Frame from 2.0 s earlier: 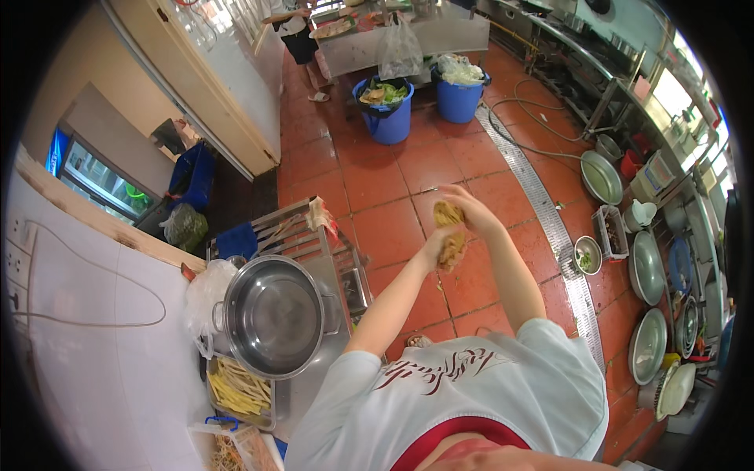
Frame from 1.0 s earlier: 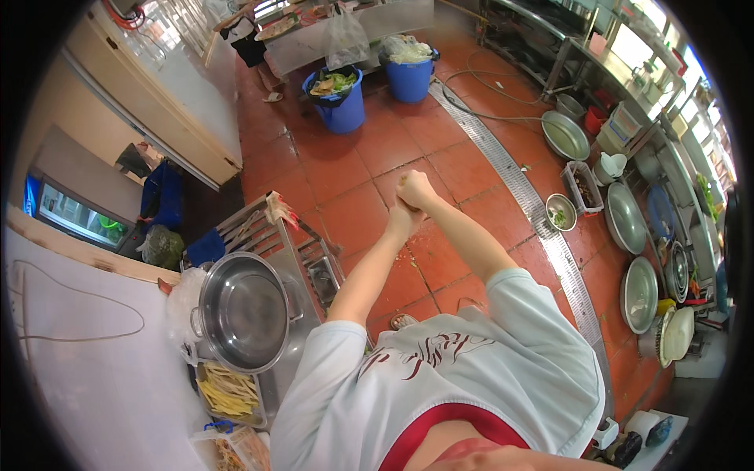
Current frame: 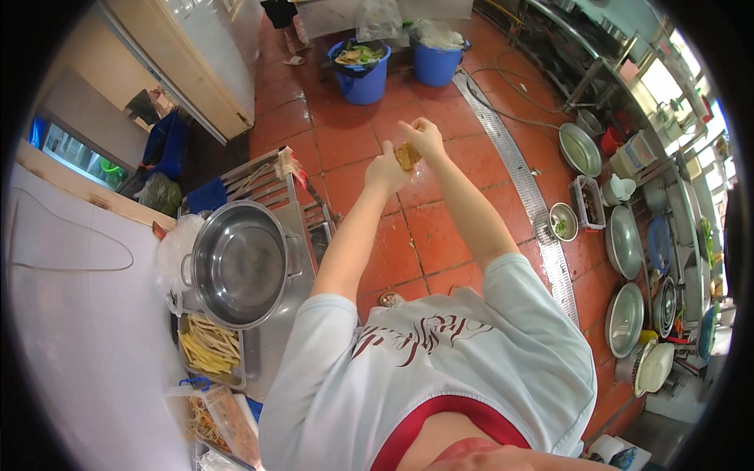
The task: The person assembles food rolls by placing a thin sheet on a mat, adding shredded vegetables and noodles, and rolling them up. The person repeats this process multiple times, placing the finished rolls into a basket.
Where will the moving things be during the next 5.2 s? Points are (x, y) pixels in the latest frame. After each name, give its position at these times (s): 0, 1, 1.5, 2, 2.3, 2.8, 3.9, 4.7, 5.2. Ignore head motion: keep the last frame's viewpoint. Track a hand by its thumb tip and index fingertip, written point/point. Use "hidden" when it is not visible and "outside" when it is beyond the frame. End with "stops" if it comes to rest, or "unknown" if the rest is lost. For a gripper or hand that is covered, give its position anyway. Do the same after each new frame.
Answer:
yellow dotted towel: (406, 155) (324, 319) (339, 382) (317, 379) (320, 378) (331, 374) (302, 398) (318, 377) (314, 381)
left hand: (413, 167)/(391, 153) (309, 357)/(286, 358) (330, 444)/(308, 440) (337, 405)/(315, 427) (363, 406)/(362, 422) (380, 410)/(380, 415) (333, 460)/(329, 459) (319, 437)/(313, 444) (346, 466)/(342, 467)
right hand: (399, 129)/(409, 130) (327, 342)/(289, 341) (277, 346)/(267, 351) (301, 362)/(279, 359) (320, 343)/(313, 331) (330, 336)/(323, 320) (279, 354)/(275, 350) (295, 360)/(275, 361) (318, 413)/(320, 413)

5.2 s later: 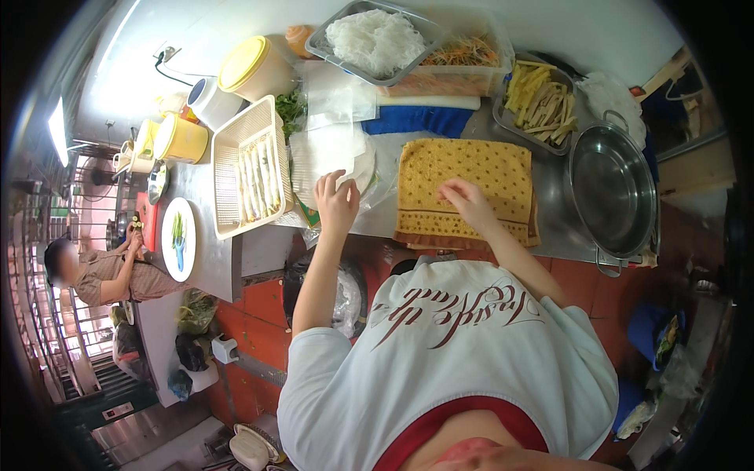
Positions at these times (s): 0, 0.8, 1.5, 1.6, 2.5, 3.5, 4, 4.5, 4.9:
round rice paper sheet: (336, 165) (642, 213) (660, 270) (675, 256) (464, 189) (459, 194) (459, 194) hidden hidden
square translucent rice paper sheet: hidden hidden hidden hidden (325, 155) (321, 154) (442, 172) (439, 132) (442, 145)
left hand: (354, 186)/(354, 182) (389, 195)/(384, 189) (414, 208)/(412, 200) (416, 207)/(414, 200) (410, 210)/(404, 200) (356, 178)/(347, 171) (396, 195)/(406, 179) (438, 179)/(434, 175) (429, 167)/(419, 162)
right hand: (443, 192)/(438, 191) (654, 248)/(664, 233) (679, 305)/(686, 293) (691, 304)/(697, 294) (469, 215)/(472, 185) (495, 193)/(499, 172) (463, 163)/(456, 157) (485, 117)/(480, 115) (482, 135)/(481, 124)

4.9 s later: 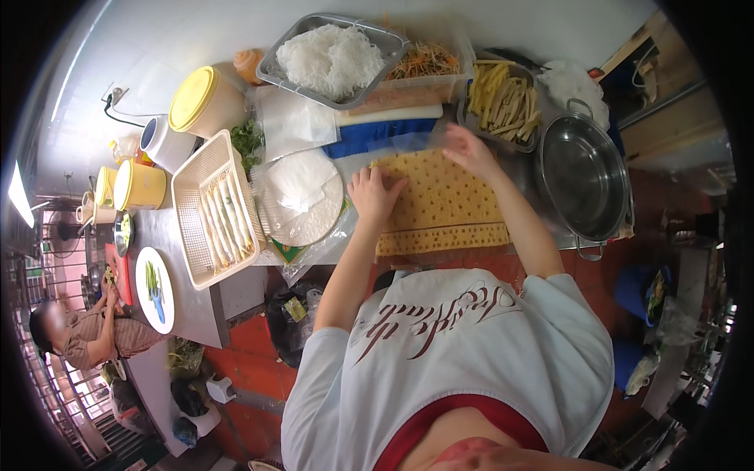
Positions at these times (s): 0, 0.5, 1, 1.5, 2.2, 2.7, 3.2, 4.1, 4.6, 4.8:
square translucent rice paper sheet: (409, 159) (426, 182) stops
bunch of shredded vegetables: hidden (434, 62) (433, 62) (438, 110) (429, 208) (414, 210) (423, 210) (430, 208) stops
left hand: (397, 182)/(386, 178) (374, 228)/(369, 222) (374, 228)/(371, 224) (377, 227)/(365, 217) (402, 223)/(401, 203) (401, 225)/(400, 203) (403, 224)/(399, 197) (367, 223)/(359, 214) stops
right hand: (447, 143)/(444, 130) (442, 54)/(435, 47) (451, 61)/(446, 59) (446, 108)/(438, 103) (456, 222)/(453, 194) (427, 220)/(425, 196) (436, 222)/(434, 196) (454, 62)/(451, 54) (451, 47)/(450, 44) (450, 60)/(449, 58)

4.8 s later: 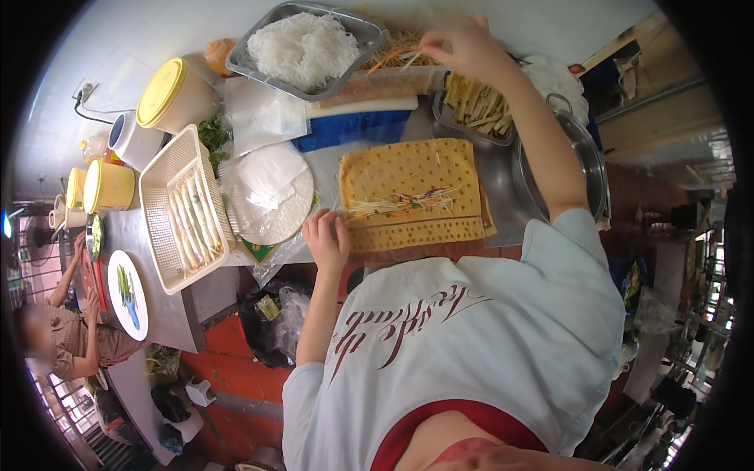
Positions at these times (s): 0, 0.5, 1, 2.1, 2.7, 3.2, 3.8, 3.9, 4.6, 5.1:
small pinch of shredded carrot: (413, 57) (400, 207) stops
pale beige food strip: hidden hidden (485, 107) (422, 204) (428, 208) stops
long yellow food strip: hidden hidden hidden hidden hidden (472, 78) (458, 78) (457, 78) (404, 209) (396, 216)
left hand: (338, 220)/(334, 215) (338, 219)/(335, 215) (338, 220)/(335, 215) (372, 223)/(365, 212) (346, 219)/(337, 210) (343, 217)/(337, 211) (356, 228)/(352, 221) (358, 230)/(357, 224) (363, 227)/(362, 221) (367, 223)/(362, 213)
right hand: (429, 51)/(428, 48) (448, 138)/(456, 130) (476, 94)/(478, 98) (434, 203)/(435, 197) (490, 109)/(484, 107) (476, 84)/(468, 71) (472, 82)/(458, 73) (473, 82)/(459, 74) (425, 203)/(426, 194) (441, 196)/(440, 193)

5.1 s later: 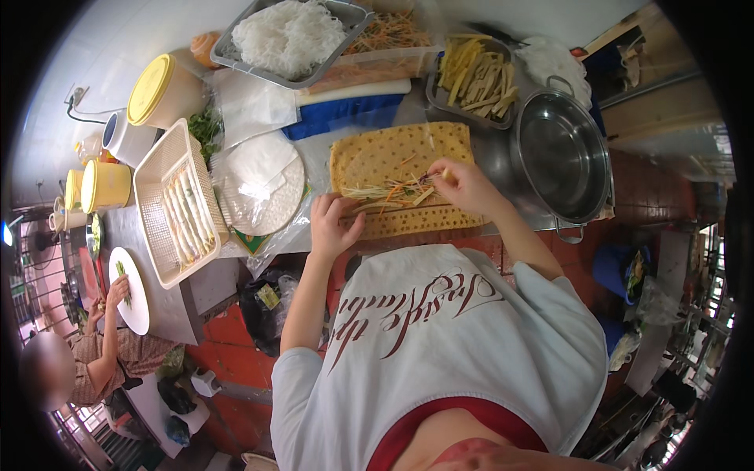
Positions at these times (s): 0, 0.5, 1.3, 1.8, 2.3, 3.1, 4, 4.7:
short yellow food strip: hidden hidden hidden (451, 68) (423, 154) (422, 184) stops
left hand: (359, 211)/(354, 201) (373, 198)/(373, 192) (332, 220)/(327, 213) (333, 217)/(330, 210) (341, 218)/(335, 210) (343, 214)/(338, 206) stops
right hand: (435, 182)/(434, 178) (405, 186)/(405, 181) (450, 83)/(449, 63) (454, 73)/(460, 62) (444, 154)/(443, 156) (492, 84)/(499, 76) (495, 81)/(494, 76) (490, 89)/(494, 80)

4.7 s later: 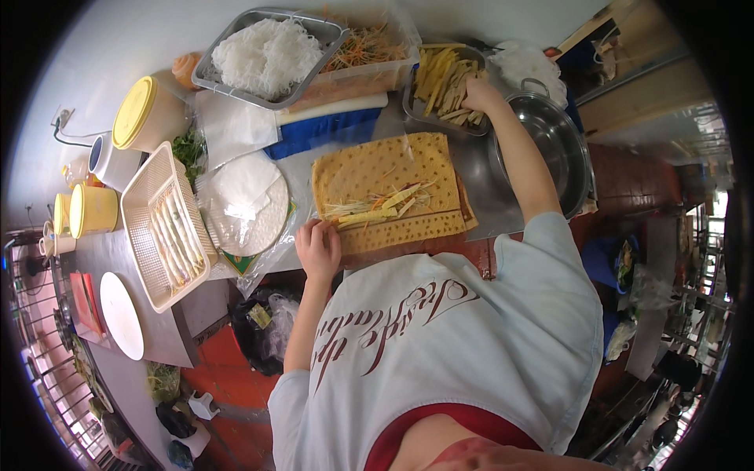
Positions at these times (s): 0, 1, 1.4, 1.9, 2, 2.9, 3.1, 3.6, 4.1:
pale beige food strip: (467, 100) (403, 204) (393, 210) (387, 208) stops
handful of white noodles: hidden hidden hidden hidden hidden (274, 54) (245, 49) (254, 24) (245, 41)
left hand: (330, 230)/(328, 225) (359, 218)/(356, 213) (358, 216)/(354, 213) (322, 229)/(316, 219) (316, 230)/(308, 221) (305, 212)/(297, 204) (234, 140)/(221, 132) (272, 33)/(245, 9) (271, 47)/(266, 33)
right hand: (466, 97)/(469, 87) (424, 206)/(423, 200) (399, 217)/(399, 208) (415, 123)/(419, 116) (371, 61)/(368, 54) (282, 73)/(269, 60) (236, 58)/(240, 53) outside (267, 44)/(269, 41)

